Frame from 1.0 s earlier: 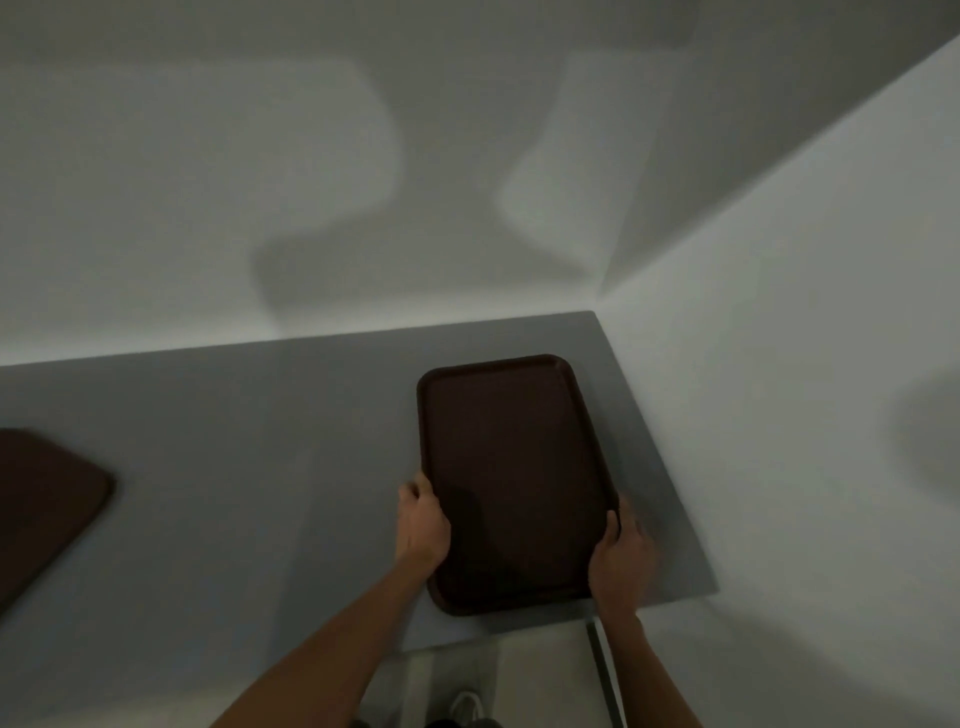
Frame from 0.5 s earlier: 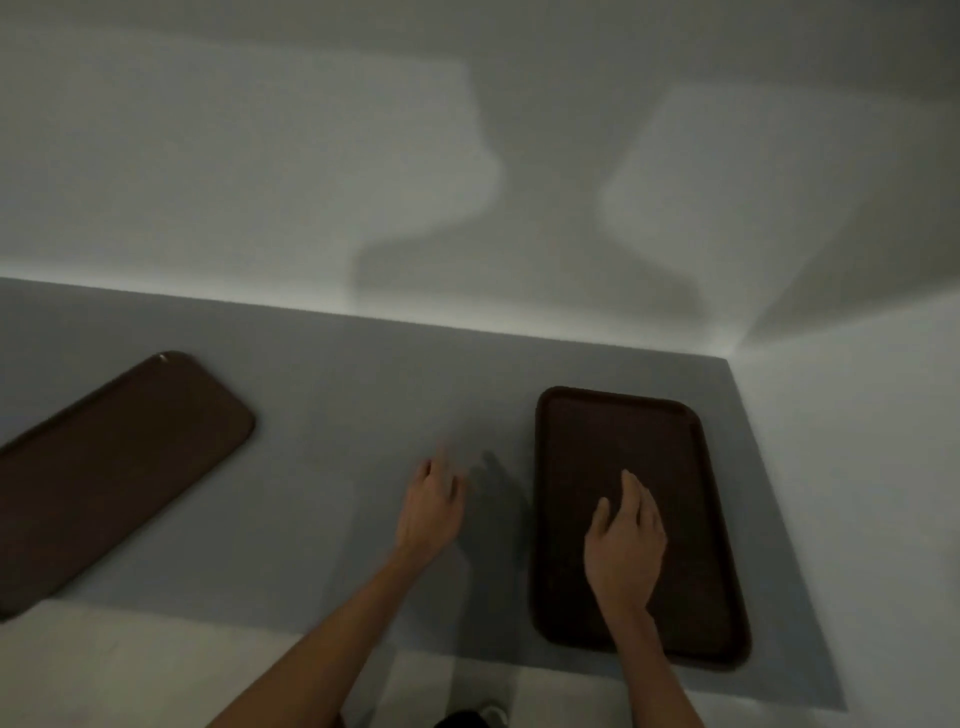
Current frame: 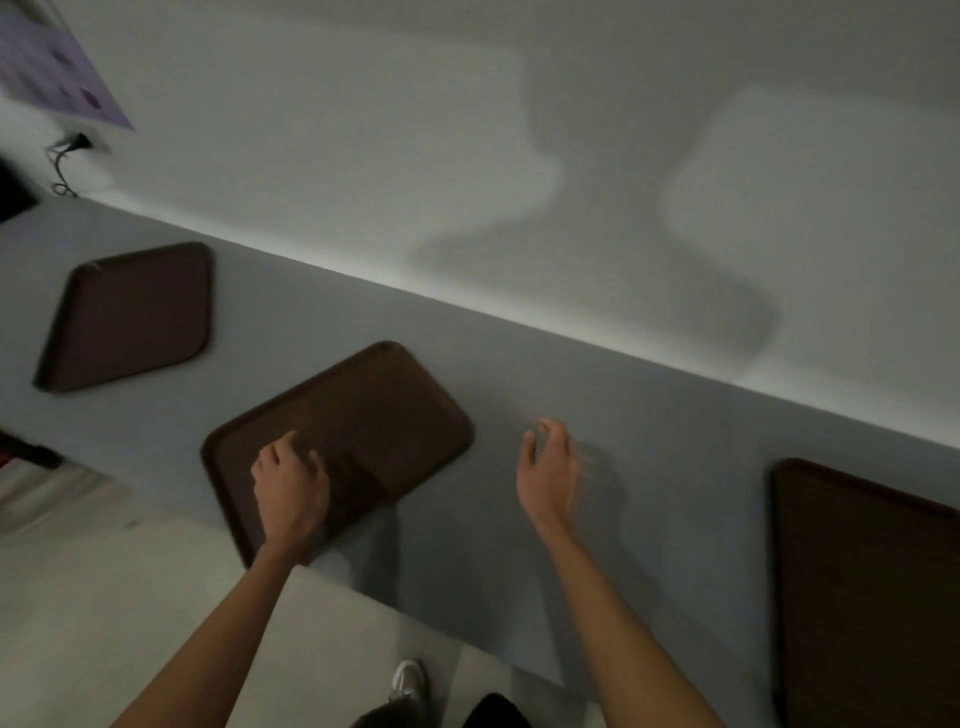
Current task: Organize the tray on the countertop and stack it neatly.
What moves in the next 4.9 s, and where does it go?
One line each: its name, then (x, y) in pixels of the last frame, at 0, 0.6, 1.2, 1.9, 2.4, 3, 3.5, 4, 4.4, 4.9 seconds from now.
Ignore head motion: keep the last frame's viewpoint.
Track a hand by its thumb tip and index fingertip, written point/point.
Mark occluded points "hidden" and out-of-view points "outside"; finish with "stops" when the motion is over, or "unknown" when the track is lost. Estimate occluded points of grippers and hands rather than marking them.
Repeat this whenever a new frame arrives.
brown plastic tray: (342, 447) (340, 457) (557, 460) outside (911, 639) (886, 631) stops
reddish-brown plastic tray: (132, 315) (132, 315) (132, 315) (132, 315) (132, 315) (132, 315) (132, 315) (132, 315) (132, 315) (105, 311)
left hand: (312, 459)/(293, 441) (256, 421)/(251, 427) (452, 417)/(448, 448) (818, 612)/(810, 614) (791, 651)/(778, 627) (740, 605)/(718, 567) (283, 546)/(277, 520) outside/(2, 455) outside (23, 332)/(40, 348)
right hand: (532, 439)/(540, 430) (422, 468)/(432, 476) (702, 459)/(707, 457) outside outside (906, 574)/(945, 550) (462, 498)/(475, 472) (228, 398)/(237, 388) (180, 332)/(189, 329) (179, 312)/(195, 323)

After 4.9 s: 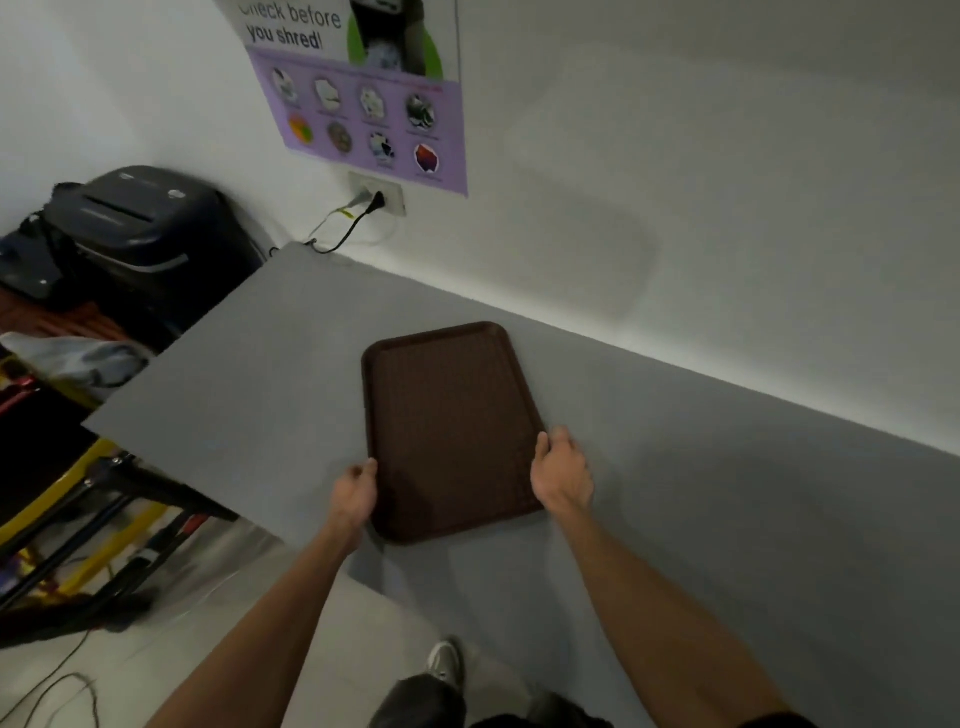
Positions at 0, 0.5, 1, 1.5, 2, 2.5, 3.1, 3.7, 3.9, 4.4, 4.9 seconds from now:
reddish-brown plastic tray: (451, 429) (531, 440) (800, 605) outside outside outside outside outside outside outside outside
left hand: (371, 461)/(379, 475) (437, 424)/(449, 435) (759, 602)/(739, 597) outside outside outside outside outside outside outside outside
right hand: (544, 435)/(552, 445) (662, 508)/(663, 530) outside outside outside outside outside outside outside outside outside

